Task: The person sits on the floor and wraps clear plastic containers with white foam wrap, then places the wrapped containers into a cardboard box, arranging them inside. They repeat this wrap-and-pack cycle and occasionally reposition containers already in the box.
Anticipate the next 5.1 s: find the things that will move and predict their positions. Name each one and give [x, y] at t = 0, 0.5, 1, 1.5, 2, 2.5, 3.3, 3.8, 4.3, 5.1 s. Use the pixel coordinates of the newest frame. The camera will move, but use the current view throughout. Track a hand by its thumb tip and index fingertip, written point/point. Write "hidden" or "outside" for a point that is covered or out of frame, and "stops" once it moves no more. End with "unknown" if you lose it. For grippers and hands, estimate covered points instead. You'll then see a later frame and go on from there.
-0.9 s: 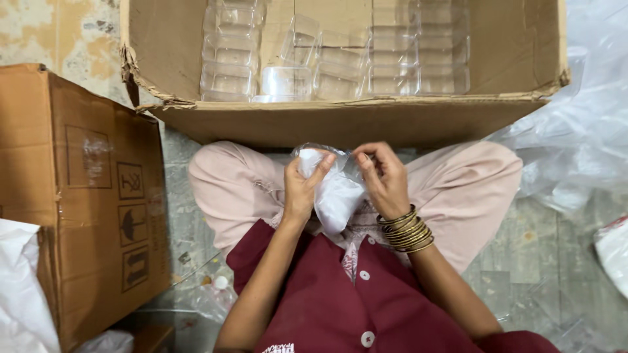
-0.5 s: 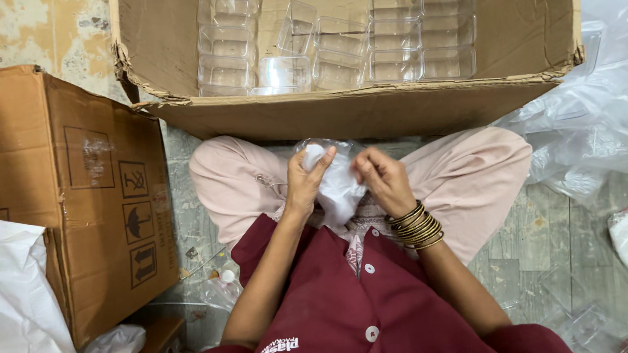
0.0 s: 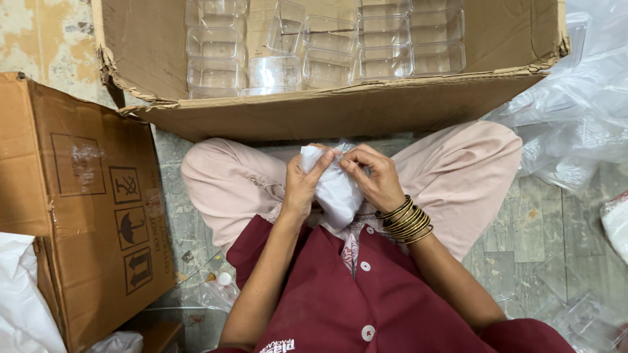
white cloth-like wrap: [334, 191] [333, 191] [335, 191] [332, 216] [329, 194] [331, 176] [325, 188] stops
thin translucent plastic bag: [339, 172] [339, 172] [341, 173] [365, 194] [345, 165] [342, 153] [335, 160] stops
small clear plastic container: [334, 155] [333, 154] [338, 154] [350, 159] hidden hidden [340, 150] [339, 151] [339, 154] [341, 156]
left hand: [330, 156]/[331, 154] [332, 155]/[330, 156] [333, 158]/[331, 156] [338, 191]/[344, 185] [329, 156]/[319, 143] [338, 128]/[327, 128] [324, 140]/[328, 144] [322, 141]/[323, 133] [329, 142]/[335, 130] [327, 144]/[331, 141]
right hand: [344, 164]/[345, 162] [345, 166]/[346, 164] [349, 162]/[351, 162] [394, 157]/[386, 156] [368, 165]/[368, 130] [363, 147]/[354, 132] [360, 154]/[356, 135] [360, 154]/[352, 134] [355, 153]/[349, 140] [363, 148]/[357, 134]

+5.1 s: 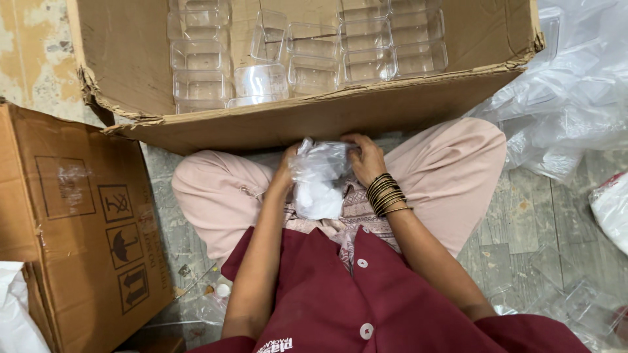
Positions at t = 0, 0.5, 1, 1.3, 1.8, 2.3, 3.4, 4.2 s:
white cloth-like wrap: [317, 194] [318, 192] [316, 195] [319, 189] [309, 197] [305, 202] [320, 188] [320, 187]
thin translucent plastic bag: [322, 161] [321, 161] [321, 163] [317, 157] [321, 165] [416, 190] hidden hidden
clear rectangular plastic container: [314, 76] [314, 76] [314, 76] [314, 76] [314, 76] [314, 76] [314, 76] [306, 107]
clear rectangular plastic container: [313, 41] [313, 41] [313, 41] [313, 41] [313, 41] [313, 41] [313, 41] [313, 70]
left hand: [317, 148]/[320, 145] [306, 140]/[309, 139] [314, 147]/[313, 144] [311, 136]/[312, 136] [312, 145]/[315, 149] [312, 156]/[316, 159] [328, 164]/[325, 156] [334, 144]/[330, 129]
right hand: [352, 150]/[345, 136] [351, 151]/[341, 136] [348, 153]/[339, 138] [347, 152]/[341, 144] [333, 156]/[326, 149] [474, 148]/[465, 137] [323, 34]/[326, 18] [327, 130]/[297, 97]

